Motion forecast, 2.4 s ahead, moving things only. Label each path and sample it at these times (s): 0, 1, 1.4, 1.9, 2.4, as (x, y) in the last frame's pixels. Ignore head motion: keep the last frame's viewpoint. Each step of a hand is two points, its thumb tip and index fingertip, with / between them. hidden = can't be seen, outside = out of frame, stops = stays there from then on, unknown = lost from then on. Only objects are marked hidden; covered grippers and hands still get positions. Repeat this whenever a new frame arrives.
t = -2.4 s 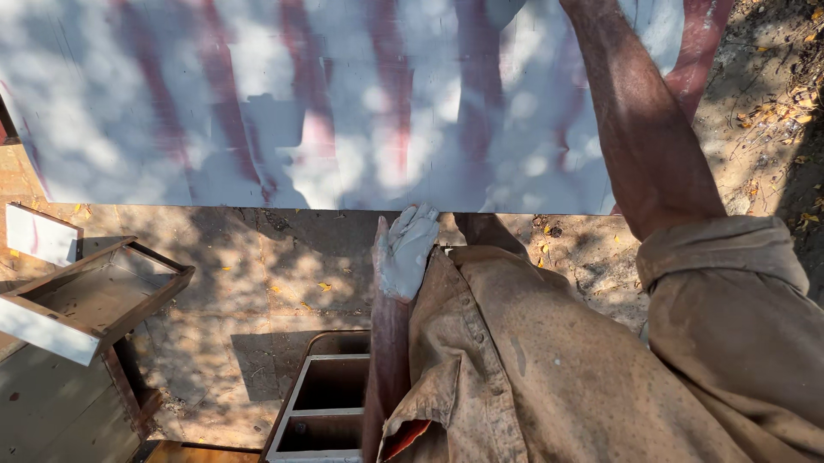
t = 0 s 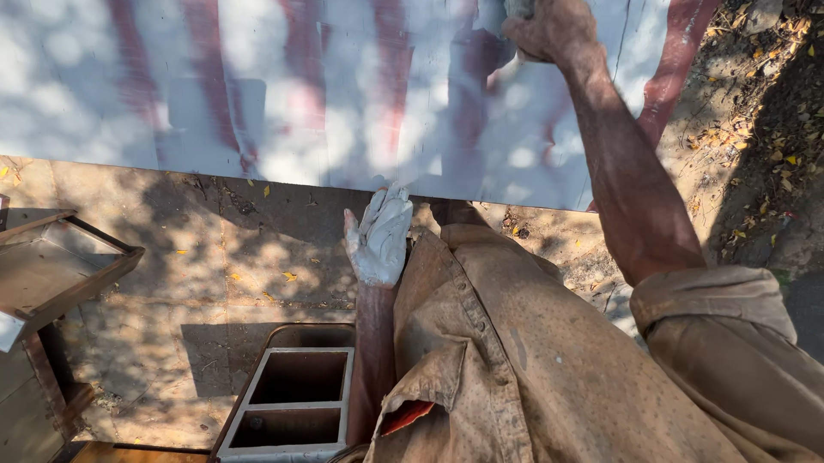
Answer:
wide metal putty scraper: (518, 13) (493, 236) (516, 224) (543, 225) (666, 92)
lump of grey putty: (386, 234) (422, 200) (476, 187) (540, 193) (664, 63)
left hand: (344, 210)/(385, 186) (362, 163)/(435, 138) (447, 140)/(510, 128) (477, 66)/(557, 22) (496, 8)/(559, 20)
right hand: (511, 44)/(525, 9) (490, 278)/(499, 228) (529, 242)/(506, 200) (592, 224)/(548, 225) (636, 169)/(655, 95)

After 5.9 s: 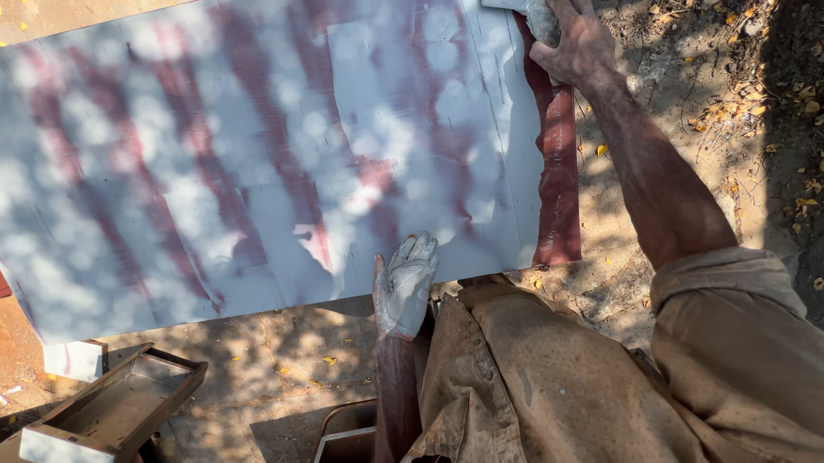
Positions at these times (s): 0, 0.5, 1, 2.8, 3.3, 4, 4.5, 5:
wide metal putty scraper: (533, 13) (527, 22) (521, 31) hidden (578, 142) (549, 213) (553, 273) (474, 298)
left hand: (376, 256)/(415, 238) (372, 264)/(409, 244) (375, 257)/(412, 236) (392, 292)/(419, 271) (402, 278)/(435, 259) (400, 280)/(436, 260) (409, 278)/(439, 263) (424, 225)/(484, 207)

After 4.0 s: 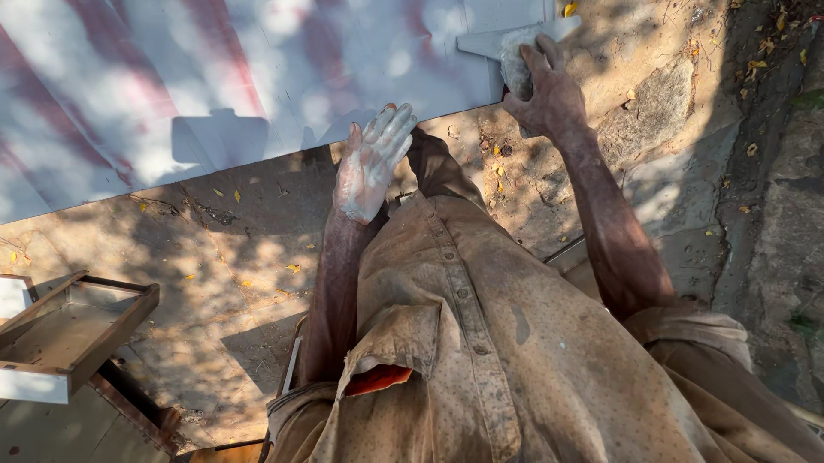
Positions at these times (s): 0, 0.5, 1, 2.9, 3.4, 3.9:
wide metal putty scraper: (518, 54) (521, 123) (439, 128) hidden hidden hidden
left hand: (350, 125)/(392, 106) (362, 128)/(396, 118) (374, 43)/(446, 23) (270, 186)/(314, 153) (283, 185)/(325, 156) (264, 174)/(316, 135)
right hand: (506, 100)/(527, 47) (510, 166)/(548, 107) (444, 185)/(451, 121) unknown

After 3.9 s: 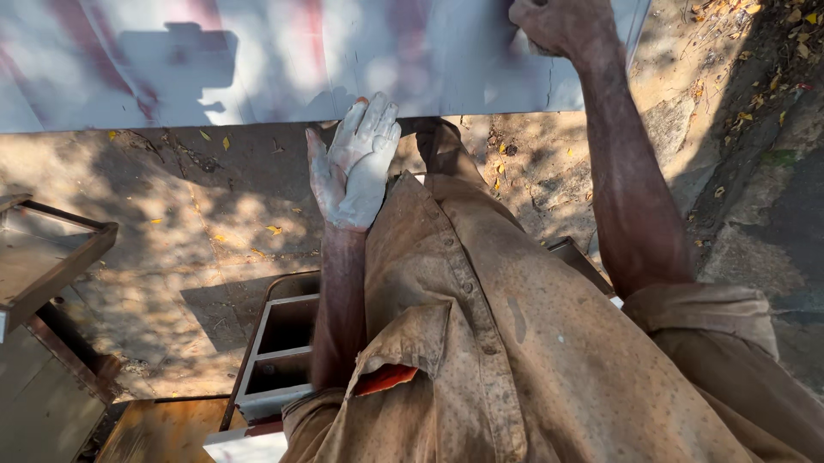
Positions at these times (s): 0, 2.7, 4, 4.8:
wide metal putty scraper: hidden outside (654, 54) hidden
lump of grey putty: (366, 177) (389, 143) (465, 37) (377, 147)
left hand: (307, 136)/(364, 104) (336, 104)/(390, 87) outside (319, 114)/(370, 84)

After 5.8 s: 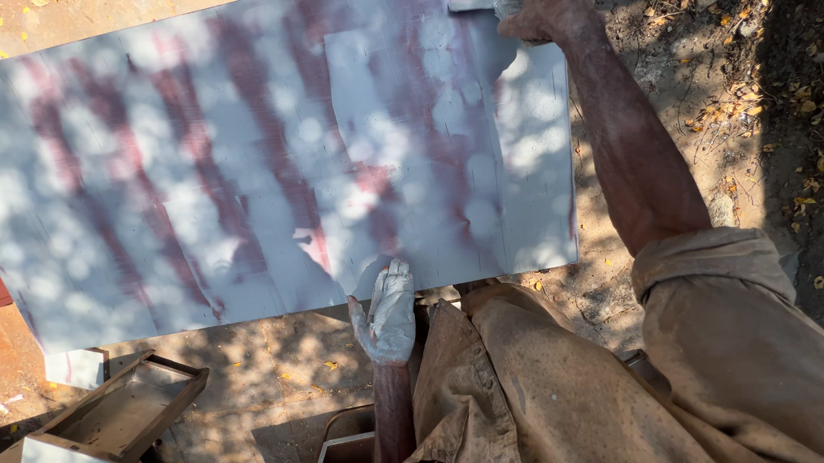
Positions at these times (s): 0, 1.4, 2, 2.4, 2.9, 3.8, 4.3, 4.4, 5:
wide metal putty scraper: (500, 8) (559, 272) (483, 387) (467, 460) (524, 422) (453, 382) (532, 360) (531, 314) (509, 240)
lump of grey putty: (393, 315) (445, 260) (451, 338) (460, 435) (512, 395) (440, 349) (384, 353) (374, 368) (355, 380)
left hand: (346, 301)/(385, 272) (388, 230)/(456, 199) (457, 299)/(468, 243) (382, 321)/(455, 334) (391, 300)/(442, 273) (465, 311)/(482, 285) (385, 318)/(411, 321) (373, 331)/(396, 338) (347, 345)/(376, 350)
right hand: (508, 29)/outside (576, 291)/(549, 269) (512, 396)/(468, 363) outside (553, 453)/(502, 404) (453, 444)/(462, 387) (506, 386)/(531, 358) (512, 339)/(539, 325) (504, 259)/(532, 256)

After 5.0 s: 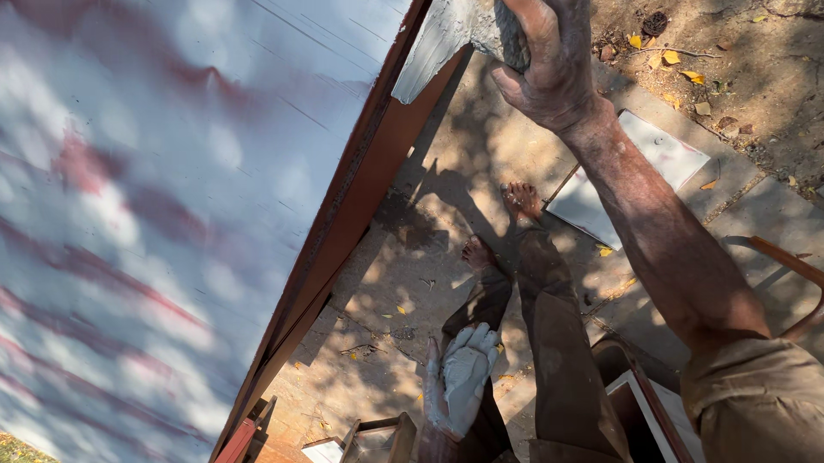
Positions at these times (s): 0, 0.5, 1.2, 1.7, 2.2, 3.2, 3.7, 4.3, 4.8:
wide metal putty scraper: (470, 28) (485, 41) (475, 52) (451, 29) (455, 31) (469, 44) (453, 54) (566, 149) (497, 306)
lump of grey putty: (465, 379) (469, 370) (465, 363) (463, 356) (462, 352) (459, 349) (451, 348) (423, 303) (435, 278)
left hand: (426, 344)/(468, 325) (433, 340)/(472, 322) (428, 332)/(469, 312) (427, 328)/(467, 309) (426, 325)/(467, 305) (426, 319)/(465, 300) (417, 318)/(458, 300) (388, 290)/(418, 251) (374, 268)/(429, 207)
right hand: (510, 66)/(513, 2) (489, 62)/(508, 20) (478, 69)/(491, 34) (478, 44)/(493, 1) (470, 61)/(487, 15) (488, 65)/(490, 21) (470, 76)/(484, 34) (568, 201)/(560, 146) (518, 363)/(505, 307)

